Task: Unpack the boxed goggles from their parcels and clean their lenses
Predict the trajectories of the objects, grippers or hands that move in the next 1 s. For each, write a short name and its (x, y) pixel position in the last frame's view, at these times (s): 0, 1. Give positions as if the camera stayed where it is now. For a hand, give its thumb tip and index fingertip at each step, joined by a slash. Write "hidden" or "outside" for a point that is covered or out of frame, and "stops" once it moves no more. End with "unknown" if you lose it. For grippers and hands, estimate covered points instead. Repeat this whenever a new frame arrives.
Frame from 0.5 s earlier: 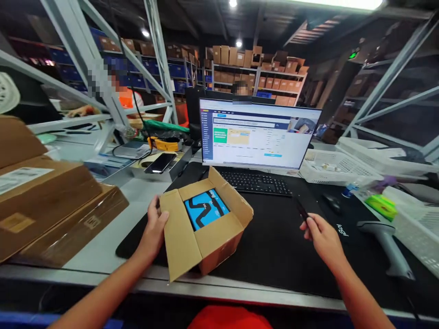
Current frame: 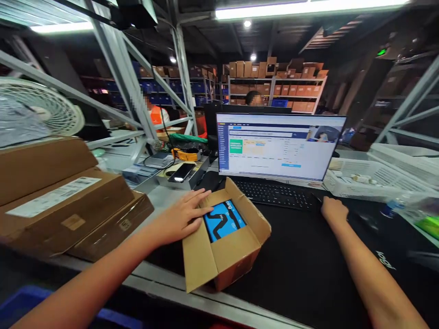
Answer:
open brown cardboard shipping box: (226, 239) (235, 243)
black utility knife: (320, 199) (304, 210)
left hand: (197, 218)/(214, 213) (187, 197)/(207, 205)
right hand: (320, 198)/(321, 201) (255, 273)/(247, 238)

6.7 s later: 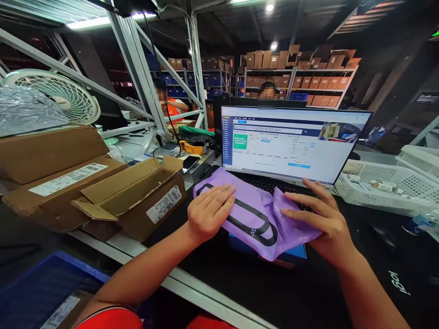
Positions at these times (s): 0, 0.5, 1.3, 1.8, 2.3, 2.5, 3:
blue goggles box: (278, 252) (278, 252) (278, 252) (278, 252) (260, 235) (259, 234) (256, 221)
purple plastic bag with white cloth: (250, 213) (273, 214) (269, 234) (197, 179) (197, 196) (198, 220) (193, 216)
left hand: (226, 203)/(237, 200) (229, 228)/(222, 224) (235, 236)/(239, 232) (201, 210)/(204, 208) (196, 219)/(200, 226) (189, 225)/(186, 227) (221, 239)/(213, 204)
right hand: (294, 222)/(287, 210) (319, 202)/(317, 198) (299, 195)/(302, 193) (290, 201)/(292, 188) (279, 250)/(268, 212) (265, 256)/(256, 210) (274, 238)/(274, 191)

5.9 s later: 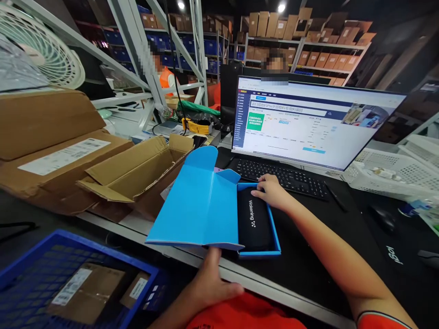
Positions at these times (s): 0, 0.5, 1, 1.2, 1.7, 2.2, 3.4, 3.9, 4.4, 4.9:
blue goggles box: hidden (228, 214) (227, 215) (227, 215) (252, 210) (279, 205) (242, 216) (241, 216) (239, 216) (243, 215)
black zippered goggles case: (254, 219) (320, 187) (333, 234) stops
black and white product tag: hidden (247, 234) (247, 234) (247, 234) hidden hidden (285, 234) (273, 232) (271, 229) (277, 227)
right hand: (252, 193)/(259, 196) (337, 156)/(333, 161) (330, 205)/(335, 207) (303, 206)/(299, 203) unknown

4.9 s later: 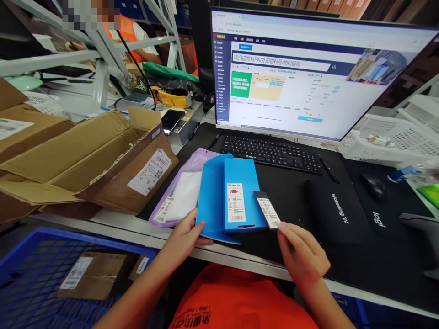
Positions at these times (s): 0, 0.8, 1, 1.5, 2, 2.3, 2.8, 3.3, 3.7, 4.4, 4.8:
blue goggles box: (233, 196) (228, 190) (214, 192) (213, 189) (196, 195) (193, 193) (233, 180) (227, 181) stops
black zippered goggles case: (331, 212) (331, 212) (331, 212) (331, 212) (331, 212) (331, 212) (331, 212) (332, 211) (313, 193) (320, 213) (319, 212)
black and white product tag: (268, 210) (294, 204) (280, 199) (242, 203) hidden hidden hidden hidden hidden hidden hidden
left hand: (213, 221)/(212, 208) (173, 203)/(181, 187) (152, 205)/(165, 182) (150, 203)/(162, 184) (150, 219)/(158, 205) (152, 215)/(168, 203) (210, 203)/(209, 185) unknown
right hand: (283, 229)/(280, 227) (304, 220)/(308, 218) (290, 219)/(290, 214) (268, 228)/(263, 208) (234, 229)/(228, 219) (225, 246)/(217, 225) (244, 214)/(226, 211) (320, 213)/(346, 188) (312, 207)/(338, 179) (332, 191)/(321, 174) (345, 196)/(336, 191)

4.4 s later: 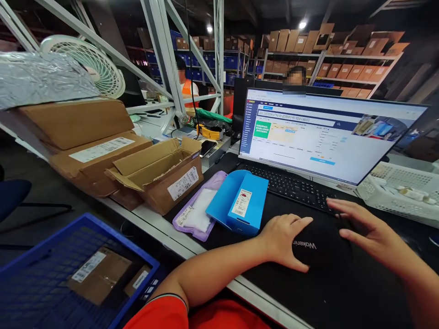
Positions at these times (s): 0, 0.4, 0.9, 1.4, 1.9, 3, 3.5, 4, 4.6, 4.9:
black zippered goggles case: (319, 241) (318, 241) (319, 229) (303, 223) (301, 214) (294, 220) (302, 223) (295, 216) (294, 208) (292, 218)
grey drawstring pouch with blue cord: hidden hidden hidden hidden (297, 208) (294, 212) (308, 209) (373, 200) (351, 205) (352, 207)
left hand: (311, 270)/(311, 216) (314, 270)/(311, 216) (320, 252)/(308, 211) (290, 203)/(305, 212) (301, 232)/(304, 214) (299, 238)/(301, 212) (302, 235)/(303, 217) (302, 235)/(301, 232) (304, 242)/(313, 227) (290, 232)/(295, 239)
right hand: (337, 227)/(327, 209) (348, 233)/(343, 229) (357, 279)/(352, 288) unknown

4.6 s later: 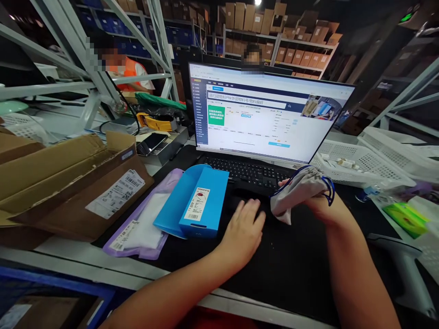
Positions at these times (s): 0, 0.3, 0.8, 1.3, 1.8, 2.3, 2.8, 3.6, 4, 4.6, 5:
black zippered goggles case: (250, 203) (252, 211) (250, 207) (265, 203) (265, 203) (265, 203) (265, 203) (265, 203) (265, 203) hidden hidden
grey drawstring pouch with blue cord: (300, 190) (302, 191) (306, 180) (285, 199) (262, 221) (255, 225) (258, 239) (262, 236) (260, 232) (265, 205) (257, 209)
left hand: (263, 234)/(271, 217) (253, 224)/(257, 230) (266, 235)/(270, 221) (273, 247)/(255, 204) (255, 222)/(251, 211) (245, 221)/(252, 203) (247, 234)/(254, 234) (239, 231)/(240, 236) (249, 220)/(238, 228) (257, 237)/(245, 197) (244, 219)/(244, 206)
right hand: (291, 194)/(285, 183) (292, 192)/(294, 184) (297, 184)/(298, 180) unknown

